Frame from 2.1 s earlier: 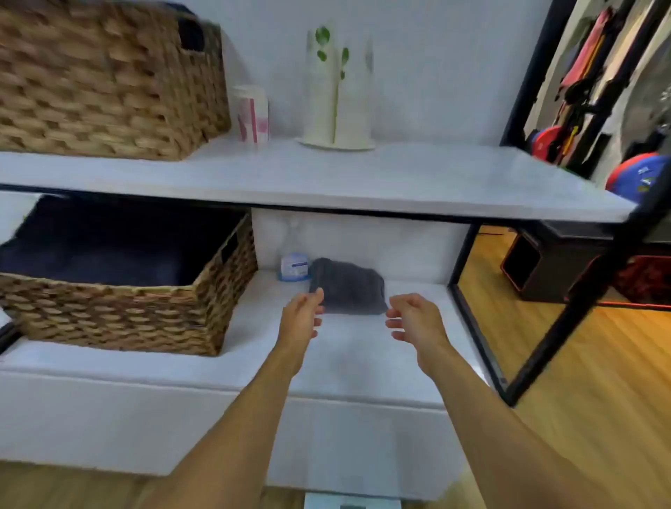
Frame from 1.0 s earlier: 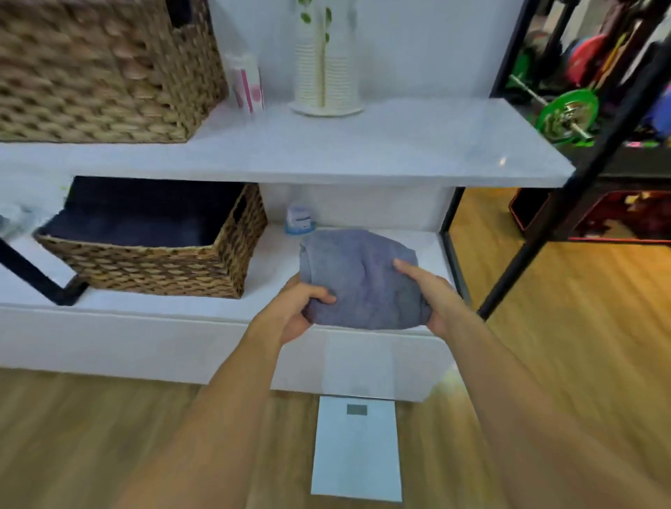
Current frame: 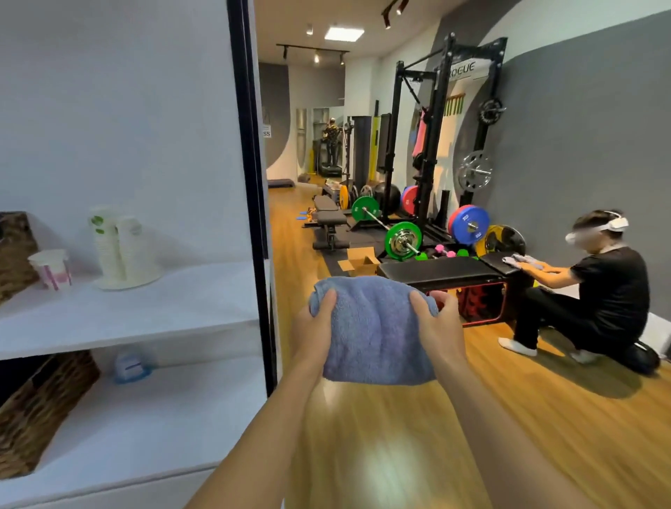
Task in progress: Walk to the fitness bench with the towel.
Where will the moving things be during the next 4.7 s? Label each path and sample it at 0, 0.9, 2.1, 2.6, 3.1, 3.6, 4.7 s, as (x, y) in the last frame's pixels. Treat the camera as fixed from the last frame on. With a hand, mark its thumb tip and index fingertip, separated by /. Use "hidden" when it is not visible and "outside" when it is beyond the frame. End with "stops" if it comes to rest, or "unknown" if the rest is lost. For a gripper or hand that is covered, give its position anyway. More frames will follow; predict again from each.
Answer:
grey towel: (374, 330) (355, 195) (303, 163) (292, 158) (284, 158) (289, 160) (318, 182)
left hand: (334, 288)/(340, 300) (340, 177)/(340, 183) (294, 155)/(296, 158) (285, 151)/(286, 154) (278, 152)/(279, 155) (285, 155)/(286, 158) (319, 187)/(320, 189)
right hand: (414, 291)/(429, 291) (369, 177)/(371, 180) (310, 155)/(312, 157) (298, 151)/(300, 153) (289, 152)/(291, 154) (294, 157)/(296, 158) (318, 186)/(320, 181)

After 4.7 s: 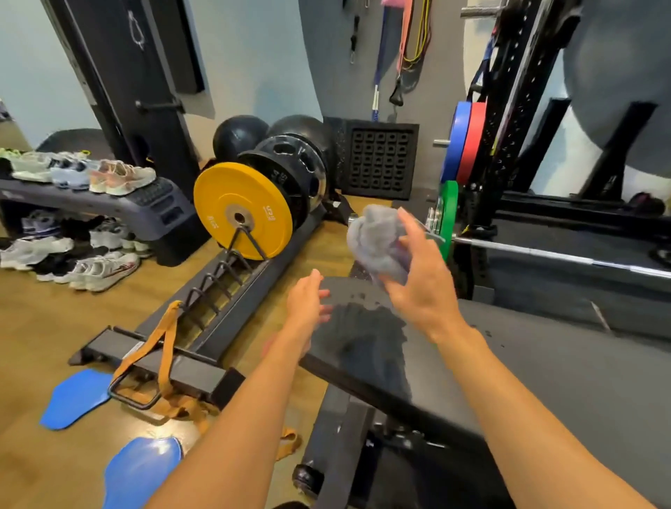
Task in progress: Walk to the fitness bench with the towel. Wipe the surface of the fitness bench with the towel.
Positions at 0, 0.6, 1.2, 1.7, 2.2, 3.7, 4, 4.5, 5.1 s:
grey towel: (380, 244) (369, 314) (371, 313) (356, 301) (332, 353) (394, 321) (409, 344) (418, 310) (444, 310)
left hand: (317, 271)/(326, 280) (338, 286)/(331, 285) (318, 277)/(322, 288) (303, 259)/(307, 260) (308, 255)/(318, 262) (361, 271)/(361, 283) (371, 271)/(369, 289) (374, 278)/(370, 291) (413, 273)/(414, 273)
right hand: (377, 278)/(397, 214) (360, 287)/(364, 276) (331, 298)/(359, 283) (334, 280)/(345, 279) (305, 334)/(319, 333) (374, 298)/(385, 303) (390, 318)/(399, 326) (399, 289)/(409, 293) (426, 285)/(435, 292)

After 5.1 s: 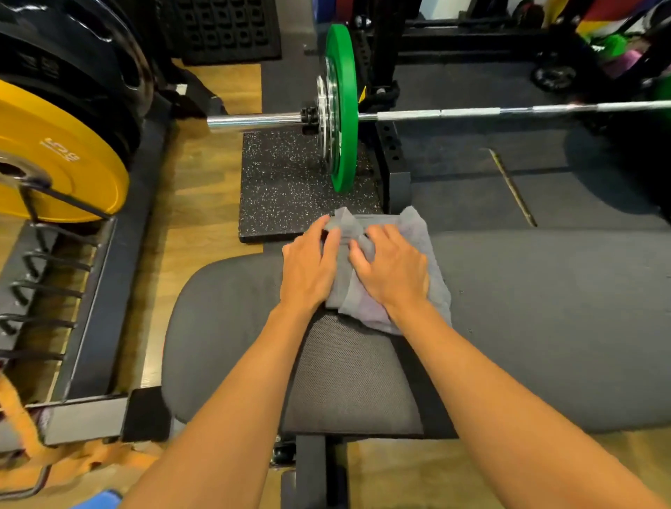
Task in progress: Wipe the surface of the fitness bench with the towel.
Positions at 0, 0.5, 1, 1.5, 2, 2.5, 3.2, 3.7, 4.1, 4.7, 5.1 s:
grey towel: (387, 271) (444, 380) (411, 241) (521, 379) (480, 263) (576, 350) (657, 397) (587, 251) outside outside outside
left hand: (332, 229)/(332, 219) (369, 247)/(355, 232) (372, 230)/(356, 216) (439, 233)/(434, 249) (425, 228)/(411, 225) (495, 217)/(490, 220) (558, 231)/(534, 224) (549, 218)/(526, 208) (603, 238)/(571, 222) (598, 227)/(565, 220) (640, 227)/(598, 232)
right hand: (355, 242)/(368, 245) (407, 355)/(421, 350) (380, 213)/(389, 208) (485, 354)/(493, 352) (451, 239)/(458, 234) (544, 316)/(554, 326) (620, 370)/(632, 377) (565, 223)/(568, 225) (669, 353)/outside (653, 291)/(657, 295) outside

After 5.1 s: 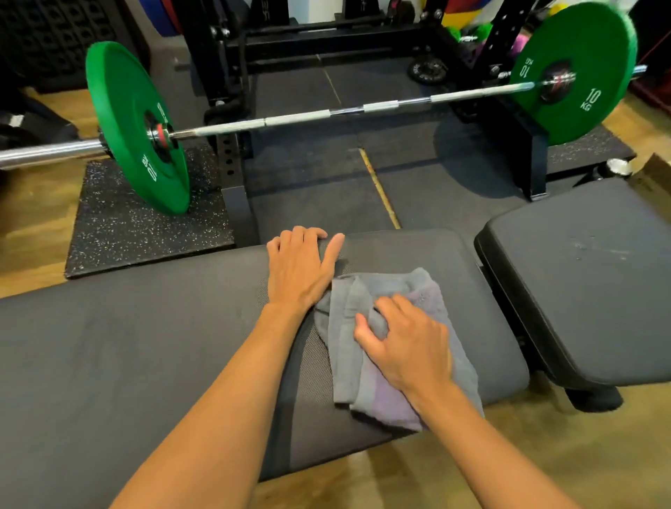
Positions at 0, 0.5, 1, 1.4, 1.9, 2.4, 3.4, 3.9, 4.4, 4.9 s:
grey towel: (396, 346) (411, 324) (425, 261) (462, 314) (461, 262) (609, 219) (542, 224) (603, 279) (636, 281) (602, 215)
left hand: (336, 236)/(324, 242) (335, 240)/(323, 236) (374, 221)/(370, 231) (379, 223)/(372, 232) (389, 221)/(378, 241) (455, 200)/(459, 212) (513, 206)/(475, 193) (522, 203)/(493, 224) (540, 201)/(513, 213) (570, 182)/(532, 173)
right hand: (362, 313)/(381, 325) (379, 303)/(396, 308) (399, 230)/(414, 242) (429, 295)/(437, 294) (433, 239)/(439, 244) (605, 179)/(624, 195) (512, 209)/(514, 204) (566, 266)/(572, 264) (606, 273)/(604, 267) (568, 199)/(572, 200)

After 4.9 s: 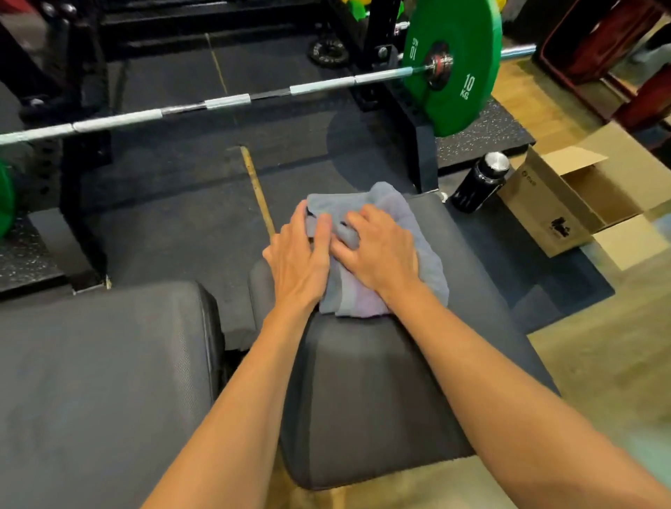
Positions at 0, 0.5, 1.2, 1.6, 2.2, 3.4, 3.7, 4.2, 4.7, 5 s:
grey towel: (375, 252) (468, 387) (434, 240) (425, 315) (424, 169) (411, 230) (469, 360) (384, 237) (377, 397) (324, 262)
left hand: (321, 218)/(304, 201) (362, 227)/(348, 220) (367, 223)/(349, 219) (351, 241)/(350, 241) (334, 228)/(347, 181) (329, 239)/(328, 226) (324, 243)/(327, 231) (312, 205)/(328, 230) (260, 226)/(282, 251) (250, 223)/(277, 255)
right hand: (332, 236)/(347, 234) (430, 379)/(439, 373) (403, 221)/(415, 223) (380, 297)/(391, 281) (514, 192)/(517, 155) (382, 180)/(384, 175) (437, 312)/(434, 294) (340, 193)/(346, 190) (329, 340)/(338, 331) (269, 218)/(280, 213)

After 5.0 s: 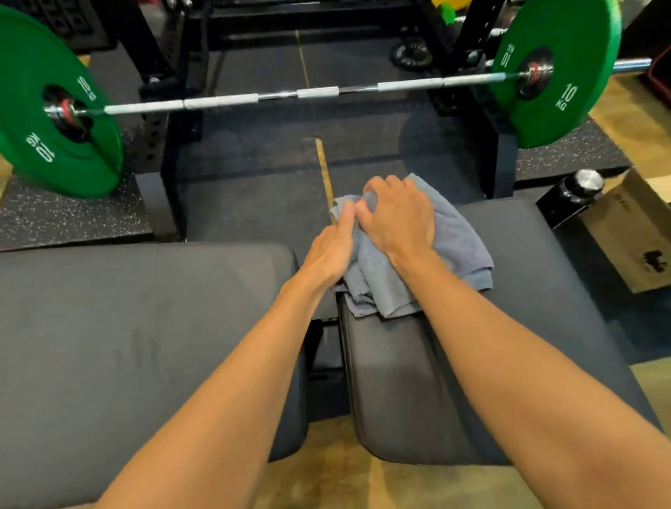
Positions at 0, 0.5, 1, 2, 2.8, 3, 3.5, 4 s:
grey towel: (409, 249) (419, 400) (261, 295) (226, 274) (210, 270) (195, 351) (157, 314) (61, 432)
left hand: (351, 199)/(361, 236) (349, 237)/(348, 265) (217, 232)/(223, 203) (86, 248)/(90, 251) (85, 252)/(96, 248) (68, 257)/(74, 247) (34, 253)/(42, 261) outside/(23, 249)
right hand: (365, 198)/(373, 196) (369, 338)/(379, 332) (254, 201)/(266, 185) (187, 225)/(222, 220) (171, 215)/(204, 216) (168, 303)/(198, 291) (134, 255)/(161, 259) (33, 371)/(79, 355)

